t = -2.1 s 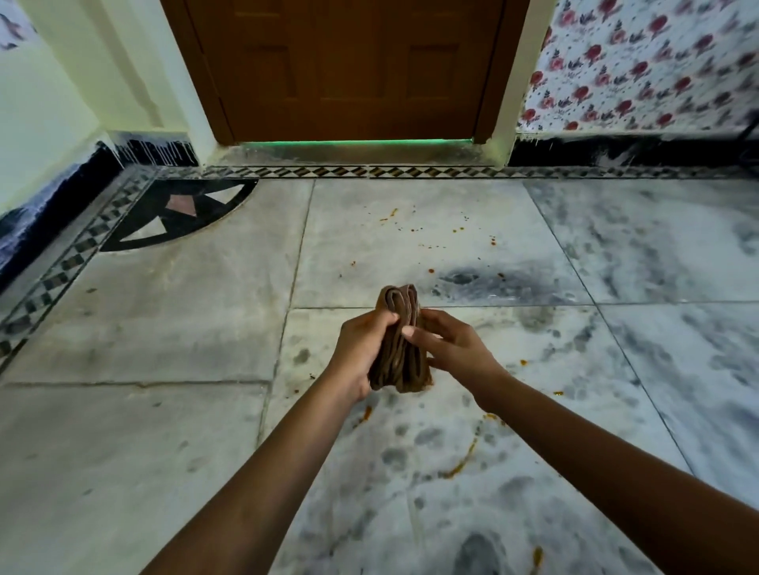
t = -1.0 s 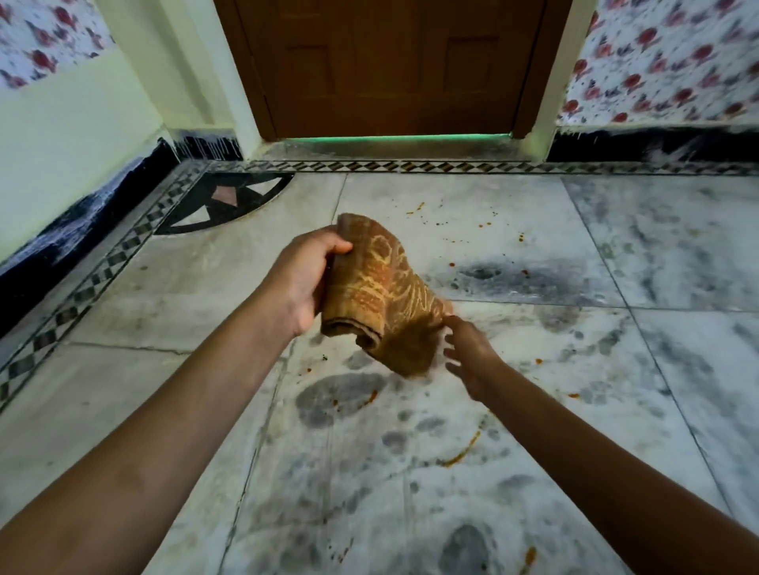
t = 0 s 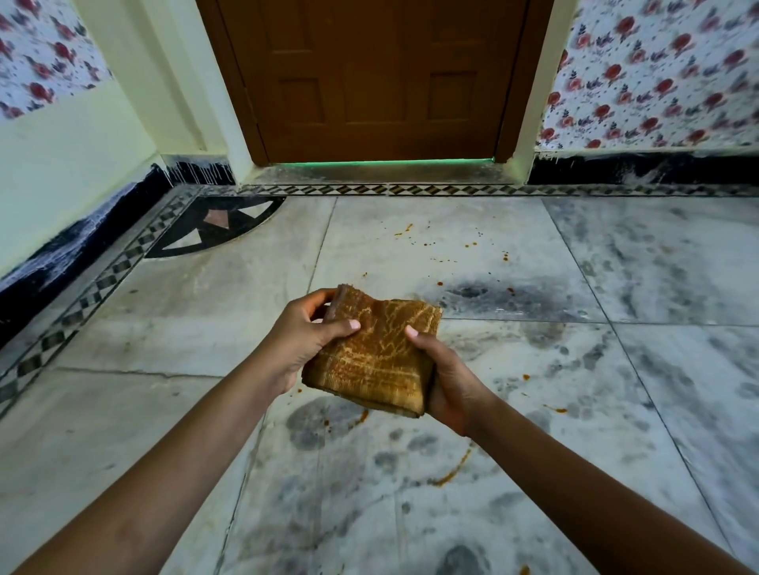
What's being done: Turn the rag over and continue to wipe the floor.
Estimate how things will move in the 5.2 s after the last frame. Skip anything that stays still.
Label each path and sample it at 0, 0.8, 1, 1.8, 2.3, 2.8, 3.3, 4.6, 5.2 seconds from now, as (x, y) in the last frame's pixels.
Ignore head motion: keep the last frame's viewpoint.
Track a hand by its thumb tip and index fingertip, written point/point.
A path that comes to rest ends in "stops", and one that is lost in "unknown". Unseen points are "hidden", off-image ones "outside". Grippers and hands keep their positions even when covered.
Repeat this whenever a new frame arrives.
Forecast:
brown patterned rag: (374, 352) (379, 371) (398, 363) (352, 276) (342, 275) (348, 266) (341, 270) (369, 233) (373, 230)
left hand: (363, 320)/(355, 293) (370, 339)/(375, 347) (395, 353)/(387, 342) (358, 272)/(350, 262) (359, 272)/(351, 254) (366, 266)/(357, 248) (356, 273)/(347, 255) (393, 247)/(378, 223) (387, 239)/(381, 225)
right hand: (399, 327)/(376, 327) (399, 346)/(393, 345) (415, 330)/(406, 333) (407, 308)/(420, 286) (407, 312)/(421, 293) stops

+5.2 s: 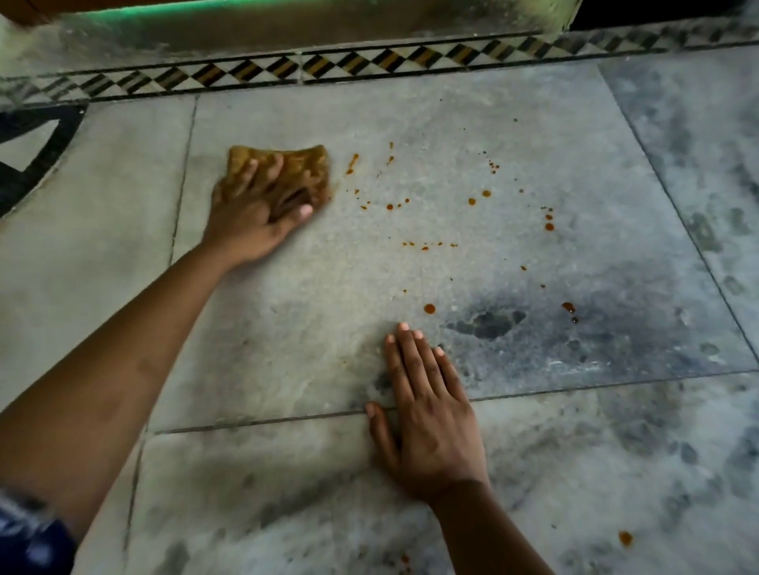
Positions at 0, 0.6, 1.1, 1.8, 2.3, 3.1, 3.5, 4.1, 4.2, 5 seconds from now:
brown patterned rag: (279, 184) (238, 158) (254, 205) (218, 168) (299, 176) (369, 133) (318, 148) (326, 157) (382, 182) (393, 160)
left hand: (310, 205)/(295, 165) (289, 170)/(251, 140) (300, 218)/(268, 183) (262, 179)/(228, 148) (332, 197)/(319, 161) (422, 147)/(393, 114) (362, 158)/(327, 123) (373, 168)/(348, 138) (424, 197)/(408, 160) (442, 163)/(402, 135)
right hand: (371, 401)/(393, 337) (371, 399)/(393, 337) (437, 335)/(471, 268) (441, 308)/(480, 264) (440, 310)/(479, 268) (443, 311)/(478, 268) (443, 307)/(479, 265) (440, 309)/(479, 263) (441, 308)/(480, 259) (607, 291)/(648, 254)

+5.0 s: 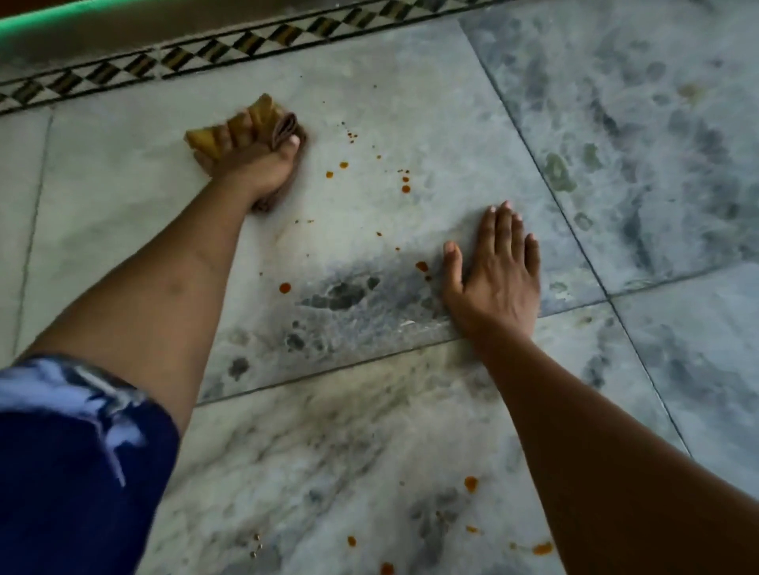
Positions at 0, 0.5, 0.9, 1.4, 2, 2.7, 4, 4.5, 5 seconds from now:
brown patterned rag: (249, 145) (269, 93) (244, 106) (288, 90) (308, 98) (395, 179) (372, 281) (343, 279) (316, 286)
left hand: (296, 140)/(258, 118) (314, 86)/(279, 65) (282, 101)/(242, 75) (329, 86)/(291, 56) (360, 106)/(328, 79) (434, 205)/(439, 163) (411, 312)/(417, 261) (387, 298)/(370, 245) (363, 302)/(347, 256)
right hand: (453, 244)/(498, 202) (453, 244)/(496, 205) (456, 248)/(496, 205) (454, 249)/(495, 212) (452, 248)/(496, 204) (454, 245)/(496, 203) (520, 274)/(552, 236) (436, 314)/(460, 258) (404, 323)/(437, 267)

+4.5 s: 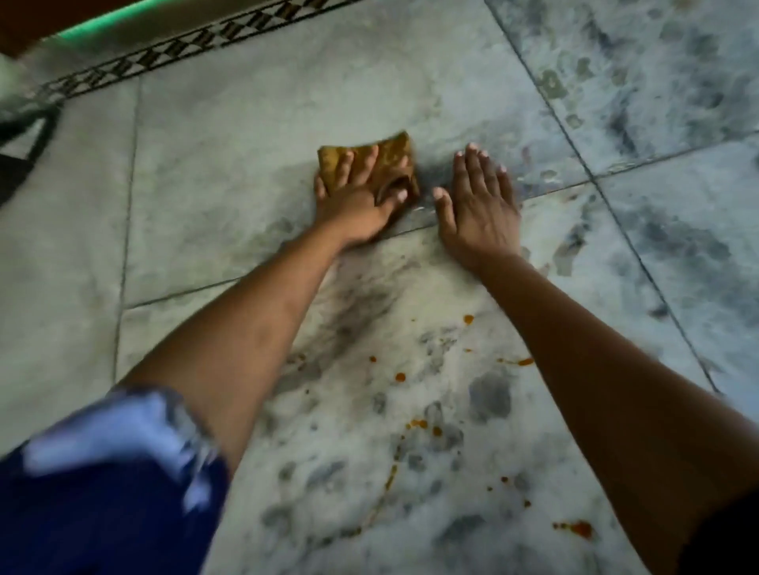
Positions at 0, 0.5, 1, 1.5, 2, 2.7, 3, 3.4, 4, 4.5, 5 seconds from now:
brown patterned rag: (368, 178) (346, 186) (331, 210) (274, 230) (206, 232) outside (89, 434) (147, 408) (148, 447) (170, 411) (162, 388)
left hand: (403, 190)/(390, 151) (383, 195)/(371, 163) (384, 223)/(359, 185) (327, 235)/(295, 202) (243, 229)/(225, 205) outside (104, 447)/(84, 430) (206, 402)/(181, 359) (212, 451)/(191, 399) (233, 413)/(209, 361) (209, 371)/(189, 334)
right hand: (441, 190)/(463, 153) (416, 204)/(445, 165) (415, 203)/(444, 166) (414, 204)/(442, 166) (414, 202)/(442, 165) (291, 376)/(301, 312) (306, 405)/(311, 338) (314, 412)/(325, 338) (313, 422)/(326, 342) (309, 430)/(327, 342) (319, 415)/(326, 343)

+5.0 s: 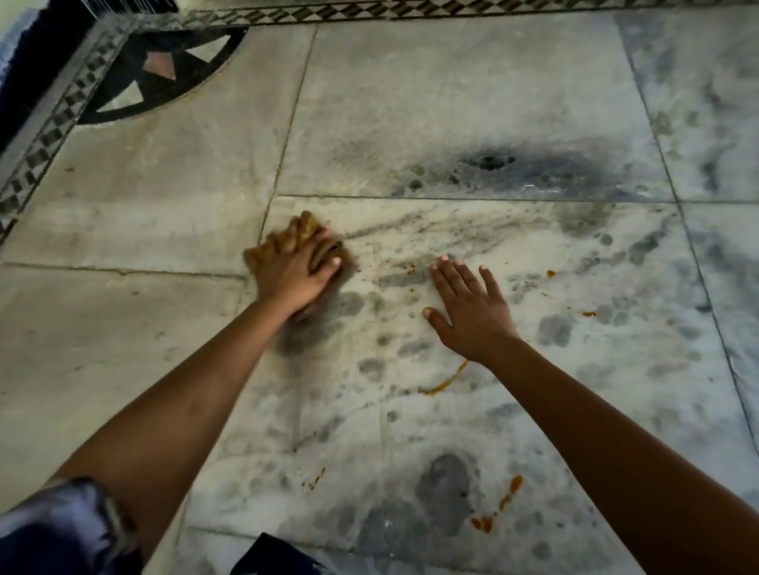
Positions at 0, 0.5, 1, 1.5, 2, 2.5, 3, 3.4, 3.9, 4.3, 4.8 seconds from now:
brown patterned rag: (299, 257) (329, 244) (357, 257) (377, 269) (396, 288) (451, 302) (521, 270) (527, 227) (507, 236) (497, 293) (576, 323)
left hand: (338, 255)/(326, 226) (365, 241)/(354, 218) (383, 261)/(381, 232) (402, 281)/(403, 247) (419, 310)/(424, 271) (471, 326)/(488, 289) (556, 298)/(560, 259) (560, 245)/(558, 213) (534, 251)/(542, 217) (515, 313)/(527, 269) (608, 357)/(617, 306)
right hand: (423, 304)/(436, 260) (447, 310)/(458, 265) (524, 362)/(545, 313) (525, 364)/(551, 317) (528, 367)/(549, 317) (539, 370)/(565, 322) (579, 381)/(617, 340) (583, 386)/(615, 341) (581, 384)/(634, 345) (620, 380)/(675, 344) (636, 385)/(678, 342)

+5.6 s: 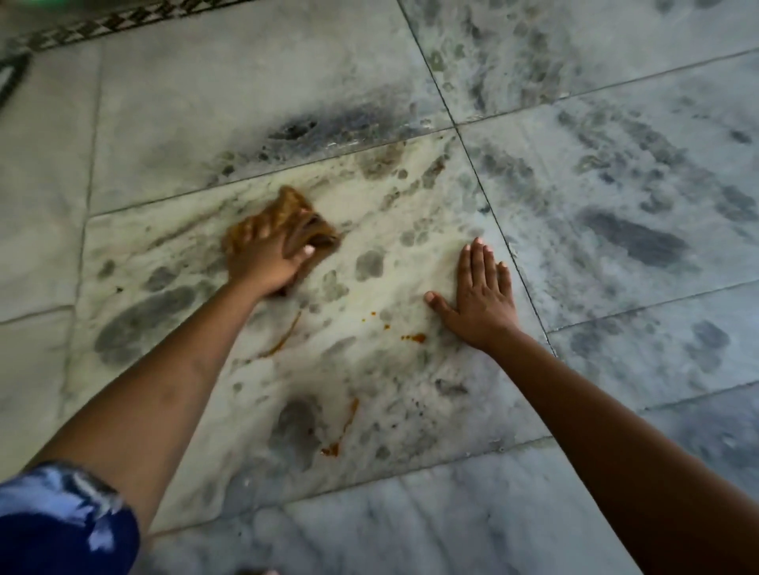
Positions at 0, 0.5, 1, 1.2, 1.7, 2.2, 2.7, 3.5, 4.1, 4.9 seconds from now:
brown patterned rag: (282, 235) (285, 310) (390, 338) (352, 275) (384, 306) (430, 358) (442, 395) (329, 373) (337, 412) (309, 310)
left hand: (312, 246)/(297, 209) (313, 316)/(299, 275) (423, 366)/(421, 314) (386, 285)/(368, 245) (408, 326)/(404, 274) (455, 395)/(450, 344) (477, 426)/(456, 372) (341, 396)/(344, 342) (363, 449)/(367, 393) (338, 323)/(327, 285)
right hand: (428, 288)/(468, 243) (433, 298)/(448, 254) (480, 328)/(499, 275) (496, 343)/(510, 289) (512, 354)/(532, 306) (517, 356)/(550, 312) (497, 322)/(514, 280) (397, 322)/(409, 275) stops

